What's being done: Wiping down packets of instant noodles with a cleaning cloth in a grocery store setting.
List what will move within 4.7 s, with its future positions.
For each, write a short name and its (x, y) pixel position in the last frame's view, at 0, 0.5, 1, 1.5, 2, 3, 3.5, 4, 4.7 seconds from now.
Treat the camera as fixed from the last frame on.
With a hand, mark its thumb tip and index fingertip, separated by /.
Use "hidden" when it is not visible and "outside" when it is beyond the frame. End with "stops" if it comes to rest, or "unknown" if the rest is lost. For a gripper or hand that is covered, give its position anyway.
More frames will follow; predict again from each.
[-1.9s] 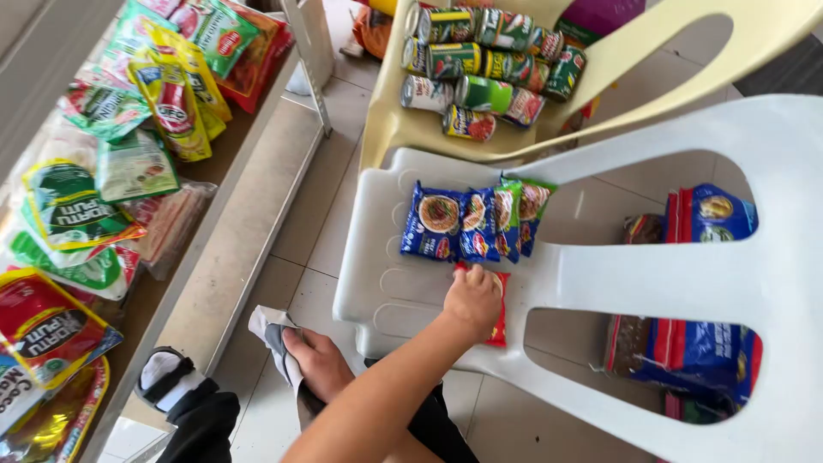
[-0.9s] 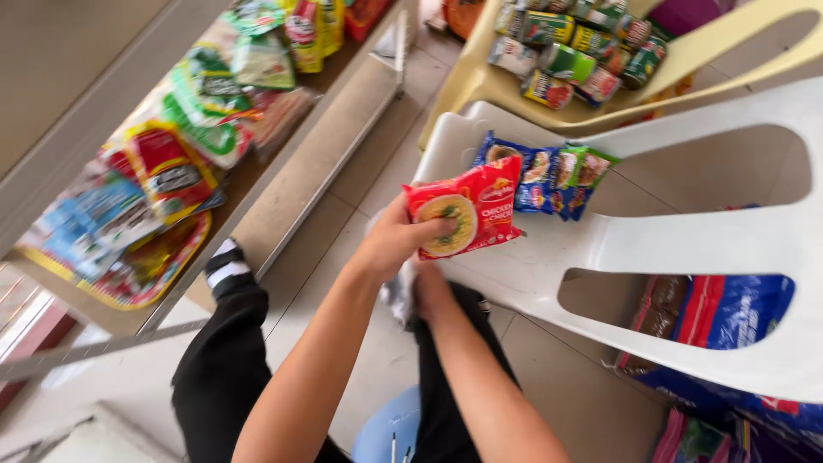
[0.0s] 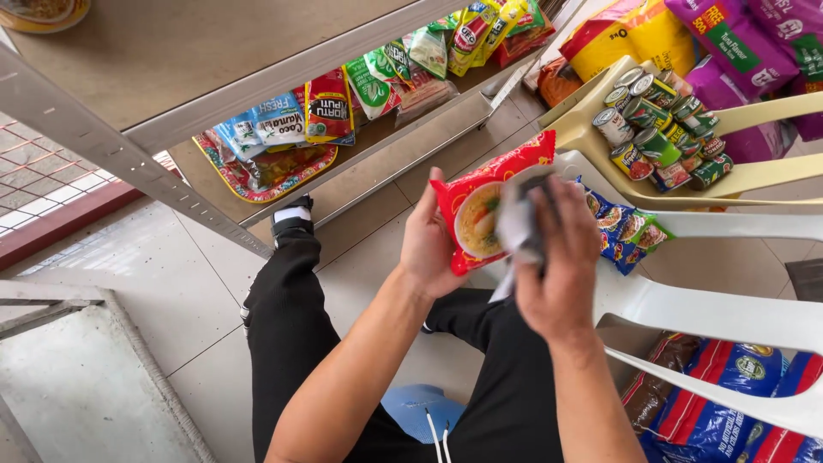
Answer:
red chicken noodle packet: (491, 202) (496, 204) (487, 214) (494, 212) (486, 210) (494, 204) (498, 203) (514, 214) (515, 190)
grey and white cleaning cloth: (521, 223) (537, 201) (524, 194) (541, 186) (531, 176) (534, 207) (533, 216) (557, 201) (477, 242)
left hand: (423, 168)/(506, 174) (430, 171)/(513, 173) (430, 178)/(515, 176) (429, 170)/(514, 167) (425, 173)/(509, 168) (434, 173)/(511, 169) (444, 175)/(513, 170) (465, 184)/(524, 183) (456, 182)/(511, 194)
right hand: (516, 247)/(535, 195) (528, 221)/(541, 169) (519, 211)/(533, 160) (529, 201)/(549, 153) (526, 193)/(541, 145) (523, 232)/(535, 191) (527, 237)/(536, 196) (549, 216)/(563, 178) (476, 272)/(479, 218)

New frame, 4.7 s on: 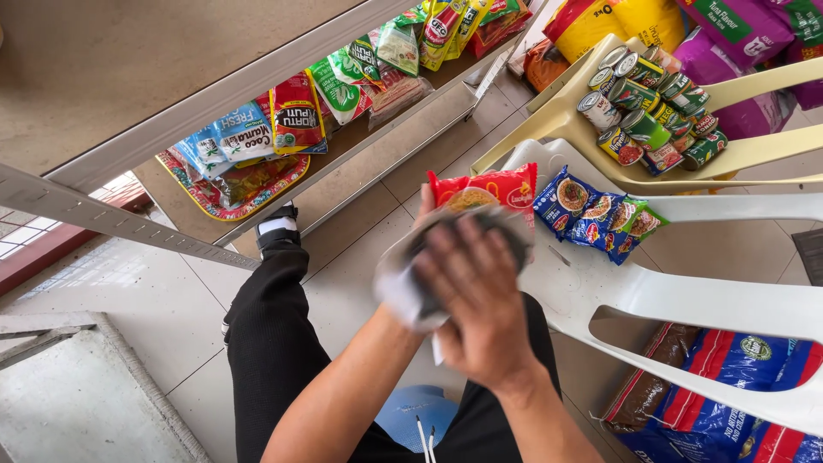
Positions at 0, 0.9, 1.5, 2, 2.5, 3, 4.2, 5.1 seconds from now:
red chicken noodle packet: (486, 199) (449, 236) (466, 202) (463, 207) (484, 206) (486, 203) (468, 223) (476, 204)
grey and white cleaning cloth: (437, 268) (470, 213) (427, 278) (425, 283) (413, 274) (418, 266) (489, 245) (436, 272)
left hand: (423, 194)/(482, 204) (421, 204)/(469, 206) (395, 182)/(467, 197) (388, 187)/(469, 187) (413, 207)/(456, 201) (417, 214)/(457, 209) (415, 196)/(483, 197) (414, 199)/(486, 208)
right hand: (437, 300)/(438, 240) (470, 236)/(484, 179) (432, 312)/(428, 257) (425, 320)/(417, 266) (397, 318)/(386, 262) (401, 309)/(395, 250) (489, 271)/(495, 222) (428, 326)/(412, 273)

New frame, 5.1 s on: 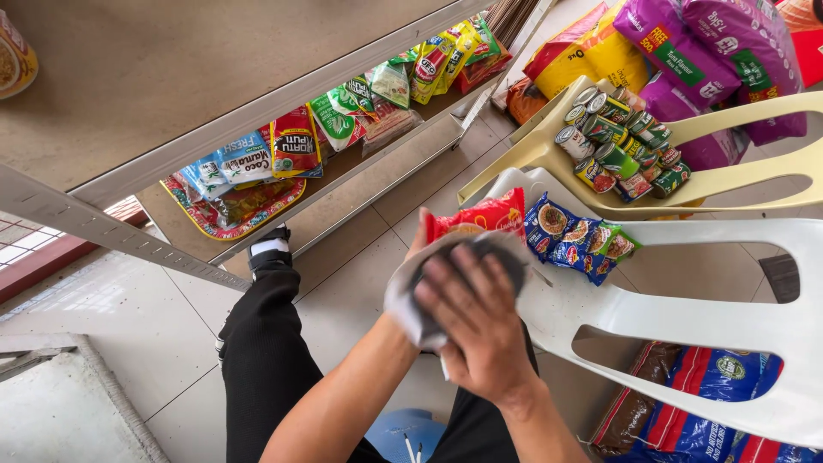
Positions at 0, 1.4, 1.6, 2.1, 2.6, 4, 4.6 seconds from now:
red chicken noodle packet: (478, 219) (457, 242) (472, 238) (473, 246) (544, 270) (484, 255) (487, 258)
grey and white cleaning cloth: (444, 280) (500, 234) (532, 239) (517, 233) (518, 329) (522, 237) (535, 228)
left hand: (420, 213)/(488, 223) (398, 195)/(476, 196) (400, 197)/(478, 196) (423, 209)/(487, 212) (530, 282)/(494, 214) (440, 204)/(514, 204) (458, 219)/(516, 223)
right hand: (436, 332)/(421, 281) (500, 230)/(513, 190) (534, 226)/(550, 197) (518, 231)/(531, 199) (590, 252)/(558, 212) (525, 243)/(543, 201) (534, 230)/(551, 193)

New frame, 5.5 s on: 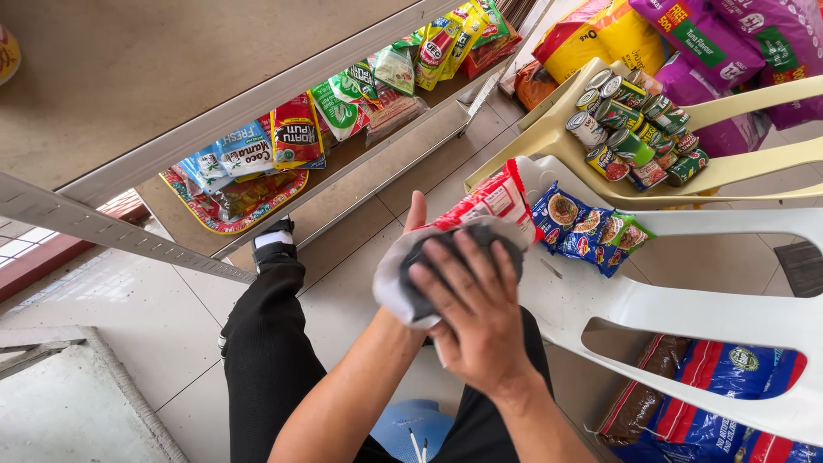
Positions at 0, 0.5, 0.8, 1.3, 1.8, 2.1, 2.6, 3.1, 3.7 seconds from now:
red chicken noodle packet: (491, 208) (489, 204) (468, 243) (458, 241) (449, 254) (476, 205) (448, 258) (468, 251) (473, 243)
grey and white cleaning cloth: (435, 268) (430, 268) (516, 225) (503, 231) (489, 211) (440, 250) (488, 228) (518, 224) (508, 219)
left hand: (413, 197)/(476, 225) (406, 198)/(473, 210) (396, 194)/(498, 199) (389, 192)/(491, 198) (397, 200)/(479, 202) (407, 204)/(483, 200) (413, 202)/(490, 198) (419, 205)/(494, 200) (439, 209)/(493, 205)
right hand: (425, 310)/(420, 259) (428, 302)/(432, 250) (511, 236)/(526, 199) (491, 259)/(503, 217) (489, 232)/(495, 189) (435, 291)/(439, 237) (484, 244)/(504, 192) (523, 231)/(529, 192) (521, 223)/(518, 193)

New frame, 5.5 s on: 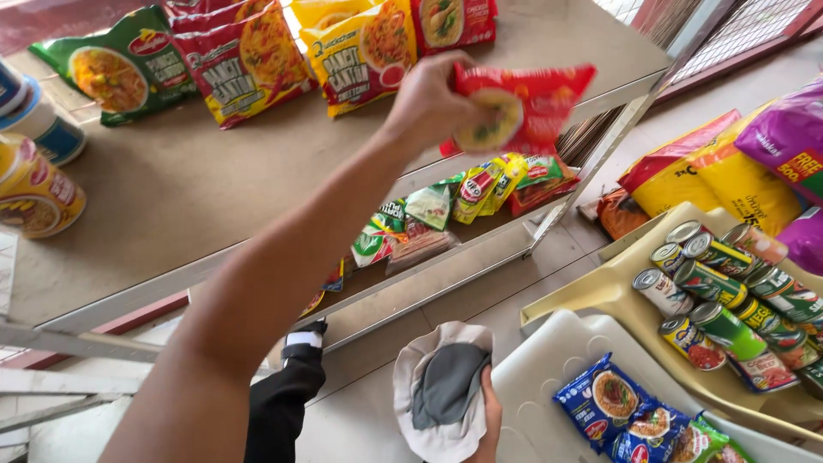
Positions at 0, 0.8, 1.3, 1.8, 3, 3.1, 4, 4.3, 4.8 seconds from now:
red chicken noodle packet: (517, 111) (461, 42) (476, 38) hidden hidden hidden hidden hidden hidden
grey and white cleaning cloth: (444, 388) (417, 375) (426, 386) (425, 420) (461, 439) outside outside outside outside
blue beef noodle packet: (604, 400) (604, 400) (604, 400) (604, 400) (584, 406) (546, 394) (451, 446) (457, 412) (494, 409)
left hand: (494, 120)/(483, 84) (429, 33)/(423, 12) (483, 77)/(479, 72) (645, 343)/(630, 306) (569, 373)/(590, 376) (521, 369)/(551, 366) (381, 418)/(454, 422) (393, 402)/(455, 433) (434, 411)/(480, 440)
right hand: (482, 429)/(443, 405) (458, 360)/(425, 338) (464, 367)/(438, 346) (461, 367)/(446, 355) (504, 382)/(494, 368) (540, 397)/(535, 376) outside outside outside

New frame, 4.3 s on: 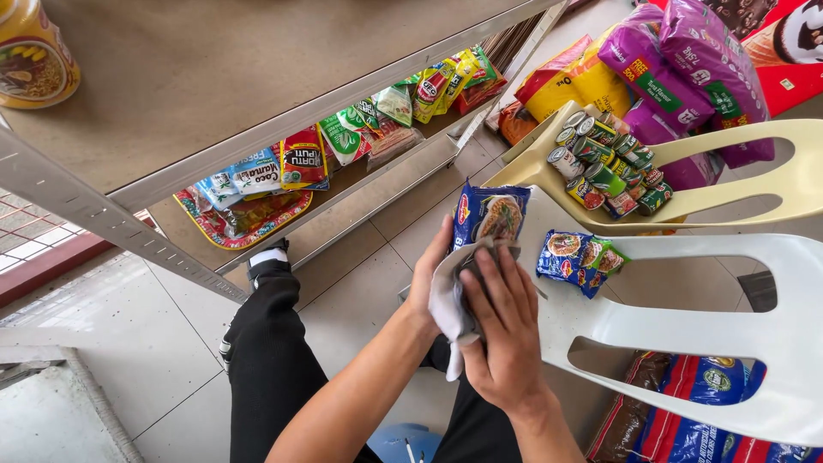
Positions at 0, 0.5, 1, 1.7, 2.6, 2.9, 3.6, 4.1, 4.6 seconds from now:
grey and white cleaning cloth: (460, 293) (461, 288) (455, 286) (512, 255) (514, 250) (467, 282) (467, 257) (460, 286) (461, 274)
blue beef noodle packet: (489, 225) (504, 228) (503, 230) (480, 260) (480, 262) (499, 233) (479, 252) (503, 231) (501, 227)
left hand: (448, 220)/(503, 224) (466, 234)/(508, 239) (455, 227)/(501, 231) (442, 219)/(498, 218) (435, 220)/(495, 215) (428, 214)/(495, 208) (438, 220)/(500, 215) (425, 216)/(499, 218) (414, 213)/(489, 222)
right hand: (472, 312)/(482, 261) (469, 313)/(469, 261) (459, 314)/(455, 264) (505, 272)/(514, 234) (510, 269)/(516, 231) (469, 311)/(463, 265) (492, 275)/(501, 229) (463, 311)/(457, 265) (463, 306)/(449, 262)

